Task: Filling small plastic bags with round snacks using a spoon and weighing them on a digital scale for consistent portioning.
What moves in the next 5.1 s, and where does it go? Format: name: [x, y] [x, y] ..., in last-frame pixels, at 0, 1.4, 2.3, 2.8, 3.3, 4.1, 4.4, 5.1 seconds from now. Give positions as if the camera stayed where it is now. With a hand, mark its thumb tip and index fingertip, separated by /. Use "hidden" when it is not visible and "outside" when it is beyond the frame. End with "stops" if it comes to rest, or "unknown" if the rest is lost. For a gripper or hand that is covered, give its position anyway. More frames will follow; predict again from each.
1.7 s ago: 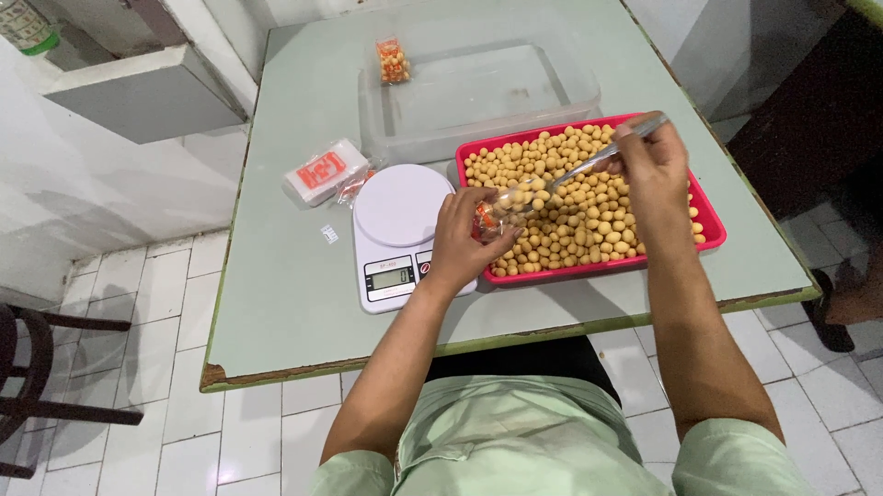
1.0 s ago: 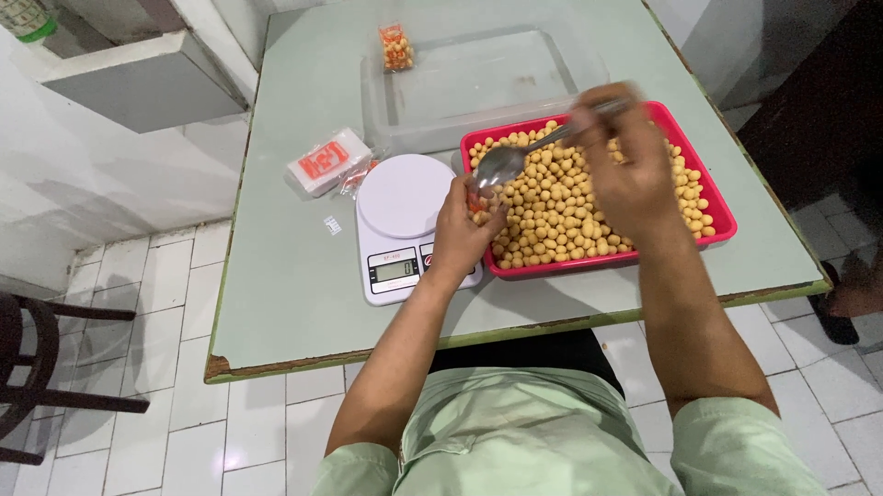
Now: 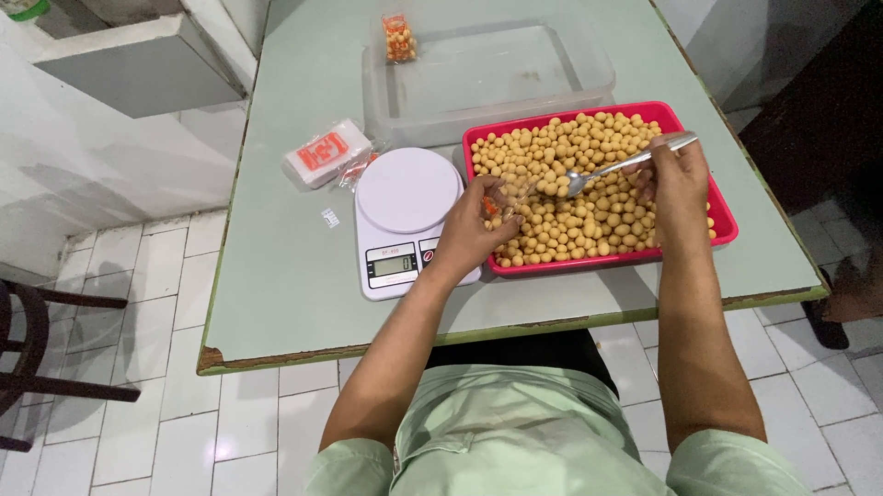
metal spoon: [617, 167] [617, 120] [624, 154] [603, 137] [594, 137] [608, 170] [601, 210] [601, 210]
small orange-printed bag of round snacks: [499, 204] [491, 199] [492, 200] [499, 203] [498, 207] [481, 196] [481, 190] [489, 195]
left hand: [518, 225]/[501, 185] [513, 216]/[496, 182] [514, 219]/[498, 181] [521, 226]/[508, 191] [520, 232]/[511, 191] [506, 208]/[481, 171] [496, 209]/[480, 175] [515, 218]/[487, 175]
right hand: [655, 140]/[658, 142] [642, 93]/[629, 97] [664, 122]/[663, 125] [645, 94]/[643, 97] [640, 93]/[635, 98] [662, 146]/[672, 141] [625, 176]/[649, 167] [492, 178]/[502, 171]

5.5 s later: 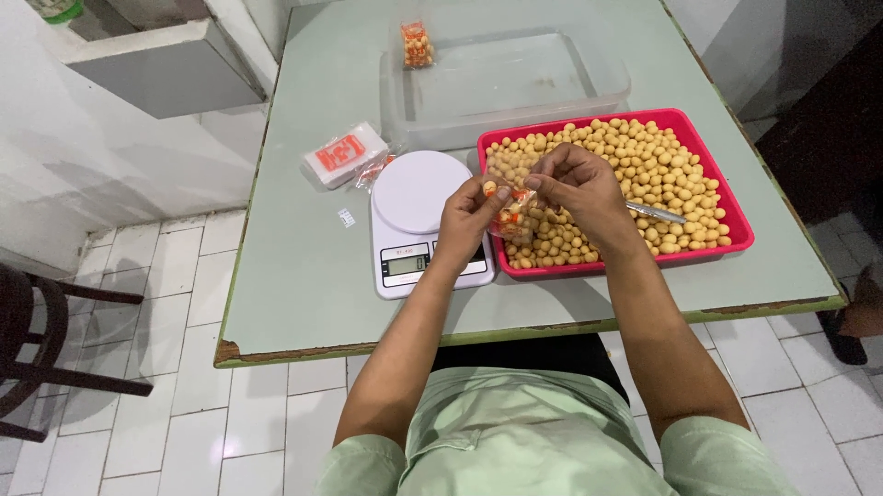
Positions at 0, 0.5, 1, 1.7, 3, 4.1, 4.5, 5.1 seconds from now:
small orange-printed bag of round snacks: [510, 205] [502, 197] [504, 195] [518, 170] [509, 195] [396, 189] [411, 189] [415, 186]
left hand: [507, 190]/[509, 183] [503, 181]/[500, 180] [504, 190]/[497, 191] [502, 188]/[497, 183] [499, 182]/[504, 171] [292, 165]/[314, 167] stops
right hand: [526, 179]/[544, 178] [498, 211]/[496, 191] [499, 210]/[504, 189] [502, 201]/[506, 180] [512, 164]/[506, 156] [406, 157]/[409, 150] [425, 159]/[438, 143] [440, 151]/[452, 142]

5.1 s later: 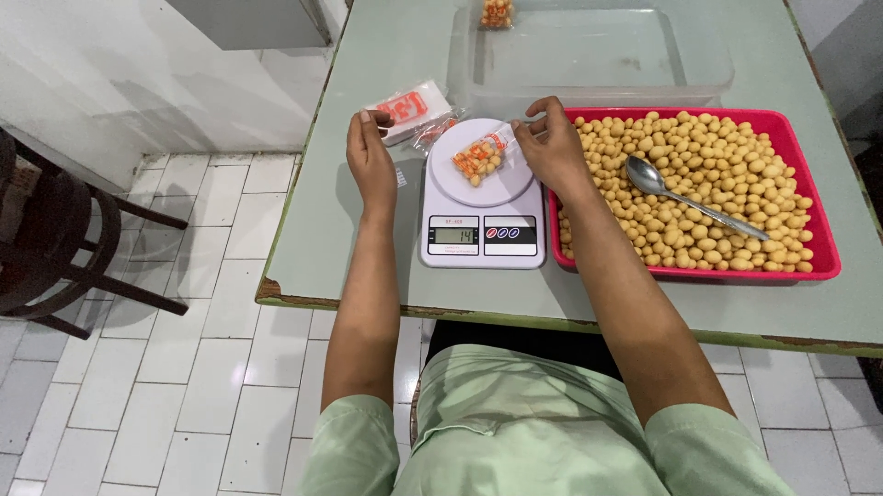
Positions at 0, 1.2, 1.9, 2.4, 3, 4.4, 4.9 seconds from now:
small orange-printed bag of round snacks: [481, 156] [481, 156] [483, 156] [486, 135] [448, 129] outside outside
left hand: [363, 115]/[390, 119] [364, 115]/[391, 122] [366, 115]/[393, 121] [431, 126]/[427, 118] [468, 145]/[453, 116] [436, 107]/[436, 90] [436, 108]/[436, 93]
right hand: [518, 122]/[531, 115] [519, 132]/[529, 121] [522, 135]/[528, 121] [508, 104]/[504, 76] [467, 61]/[458, 20] outside outside

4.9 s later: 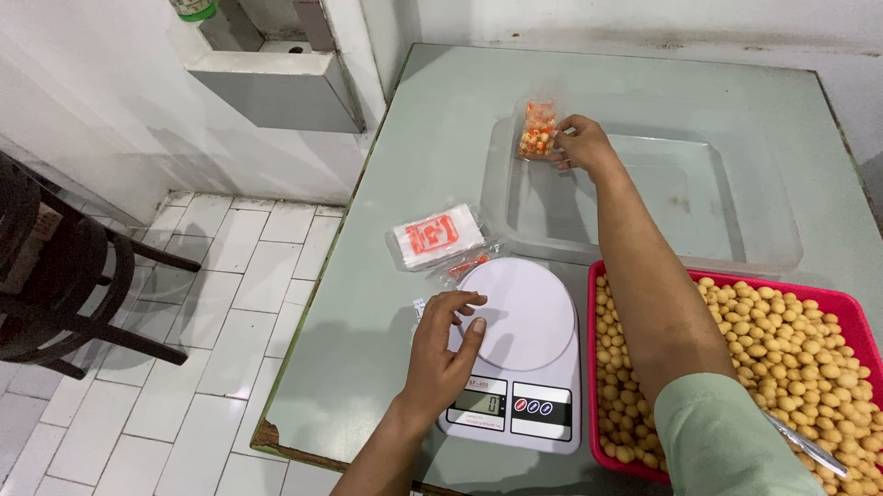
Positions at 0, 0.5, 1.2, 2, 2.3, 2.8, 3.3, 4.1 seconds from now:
empty small orange-printed plastic bag: hidden hidden hidden [459, 284] [467, 269] [457, 255] outside outside
left hand: [480, 322]/[481, 301] [477, 322]/[480, 302] [462, 317]/[464, 305] [460, 332]/[471, 321] [465, 333]/[473, 324] [457, 331]/[462, 323] [496, 333]/[502, 324] [665, 387]/[635, 400]
right hand: [552, 132]/[554, 134] [555, 129]/[556, 132] [507, 148]/[502, 138] [462, 235]/[478, 223] [477, 219]/[474, 215] [478, 173]/[473, 174] [506, 350]/[497, 334] [699, 422]/[703, 423]

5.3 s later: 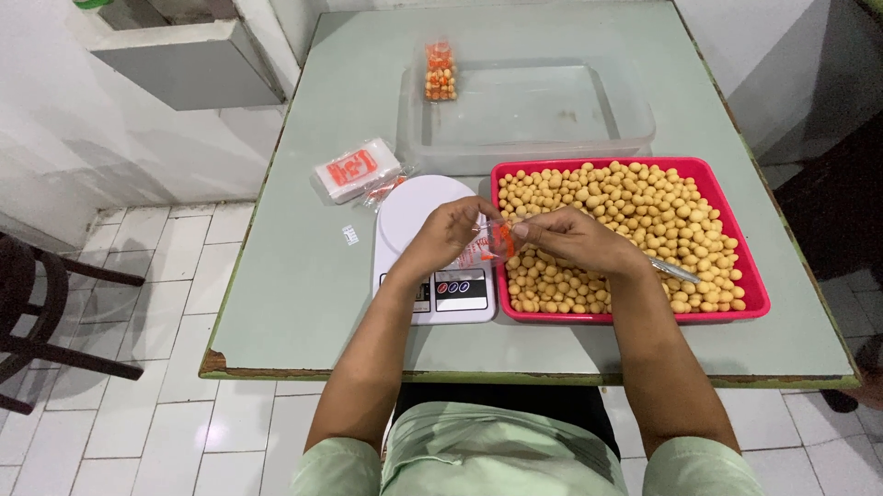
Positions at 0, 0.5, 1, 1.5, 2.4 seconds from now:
empty small orange-printed plastic bag: [488, 244] [527, 204] [512, 216] [512, 212] [508, 225]
left hand: [480, 204]/[502, 217] [512, 245]/[513, 182] [503, 249]/[502, 190] [502, 238]/[503, 187] [505, 248]/[501, 207]
right hand: [517, 220]/[502, 247] [510, 216]/[491, 220] [516, 204]/[501, 202] [504, 218]/[486, 206] [580, 199]/[569, 191]

